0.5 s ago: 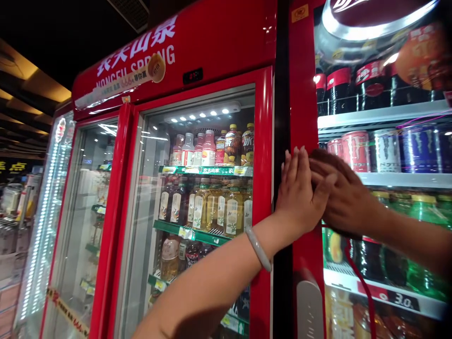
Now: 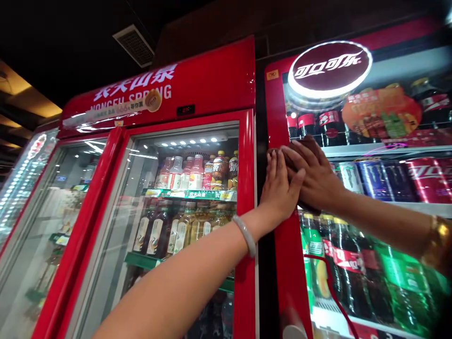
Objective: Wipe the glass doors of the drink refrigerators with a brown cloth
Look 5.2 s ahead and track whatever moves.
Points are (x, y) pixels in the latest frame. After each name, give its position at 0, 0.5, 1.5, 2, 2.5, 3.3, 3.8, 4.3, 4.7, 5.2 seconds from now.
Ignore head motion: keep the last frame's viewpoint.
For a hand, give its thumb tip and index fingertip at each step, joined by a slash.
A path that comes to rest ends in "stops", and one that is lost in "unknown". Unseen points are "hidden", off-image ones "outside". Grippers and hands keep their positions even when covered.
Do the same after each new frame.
brown cloth: (302, 168) (297, 117) (308, 154) (324, 180) (332, 210) (349, 248) (374, 235) (416, 234) outside outside
left hand: (302, 170)/(281, 152) (295, 122)/(277, 113) (311, 175)/(290, 147) (326, 216)/(303, 176) (320, 257)/(311, 215) (376, 330)/(337, 254) (388, 254)/(339, 211) (399, 250)/(352, 215) outside/(405, 243) outside/(428, 265)
right hand: (282, 181)/(268, 161) (277, 133)/(271, 115) (289, 169)/(284, 153) (302, 196)/(292, 175) (316, 232)/(300, 213) (340, 266)/(323, 249) (369, 250)/(358, 242) (398, 251)/(386, 233) outside/(447, 285) (437, 274)/(436, 274)

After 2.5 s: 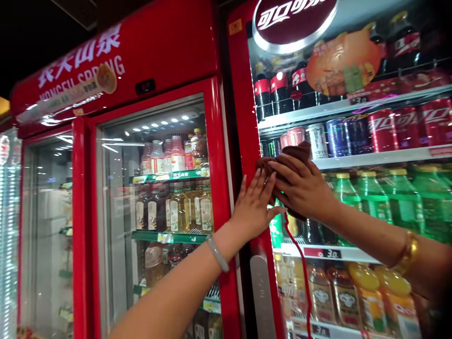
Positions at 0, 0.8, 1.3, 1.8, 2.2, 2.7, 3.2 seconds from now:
brown cloth: (288, 171) (300, 199) (320, 186) (351, 180) (386, 205) (383, 194) (397, 209)
left hand: (281, 209)/(275, 178) (314, 249)/(293, 205) (326, 199)/(297, 171) (339, 194)/(310, 172) (370, 213)/(346, 188) (394, 236)/(353, 202) (392, 243)/(368, 209)
right hand: (277, 191)/(262, 177) (294, 213)/(281, 203) (315, 198)/(308, 194) (337, 196)/(328, 183) (370, 221)/(365, 213) (363, 207)/(362, 208) (381, 220)/(374, 214)

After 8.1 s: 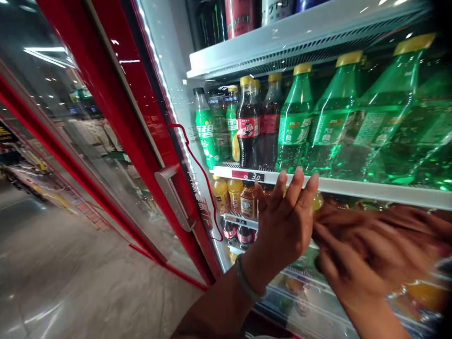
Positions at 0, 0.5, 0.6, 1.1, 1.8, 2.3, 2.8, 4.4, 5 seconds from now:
brown cloth: hidden hidden (312, 184) (261, 178) (266, 232) (157, 184) (162, 199) hidden hidden
red-framed glass Coca-Cola fridge door: (318, 184) (318, 184) (318, 184) (318, 184) (318, 184) (318, 184) hidden outside hidden
left hand: (300, 209)/(311, 179) (264, 201)/(264, 175) (246, 197)/(244, 170) (216, 198)/(208, 175) (222, 228)/(218, 210) (174, 215)/(150, 199) unknown

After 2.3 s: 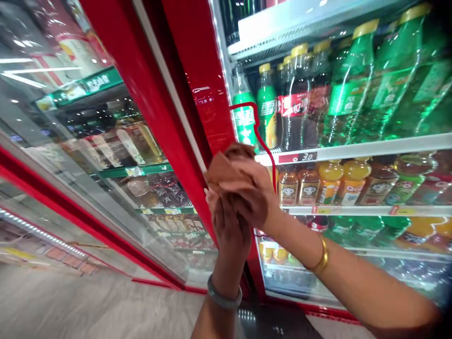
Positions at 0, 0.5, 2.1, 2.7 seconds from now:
brown cloth: (232, 176) (231, 195) hidden hidden
red-framed glass Coca-Cola fridge door: (343, 160) hidden outside hidden

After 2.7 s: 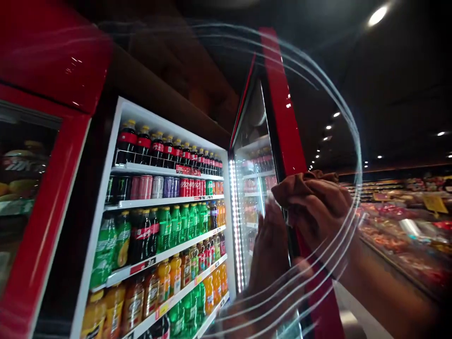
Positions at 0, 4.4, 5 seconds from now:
brown cloth: (304, 188) (394, 237) (311, 218)
red-framed glass Coca-Cola fridge door: (265, 231) (309, 271) (314, 227)
left hand: (307, 253)/(281, 204) (385, 272)/(366, 232) (317, 239)/(311, 211)
right hand: (298, 214)/(293, 208) (377, 258)/(355, 229) (312, 225)/(297, 206)

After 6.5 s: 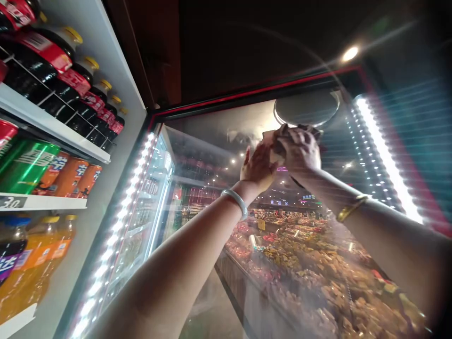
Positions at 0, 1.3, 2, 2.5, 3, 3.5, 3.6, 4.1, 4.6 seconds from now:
brown cloth: (297, 141) (245, 153) (203, 166) (185, 181) (168, 186) (176, 173) (177, 172) (170, 198) (181, 219)
left hand: (280, 160)/(271, 145) (216, 168)/(218, 151) (193, 175)/(193, 159) (172, 185)/(174, 170) (154, 204)/(158, 185) (145, 214)/(155, 199) (146, 214)/(157, 200) (154, 217)/(159, 200) (168, 236)/(168, 214)
right hand: (282, 151)/(277, 141) (233, 156)/(233, 152) (195, 175)/(190, 170) (177, 192)/(173, 191) (156, 200)/(156, 198) (163, 182)/(169, 177) (163, 183)/(166, 178) (160, 214)/(153, 210) (168, 238)/(156, 225)

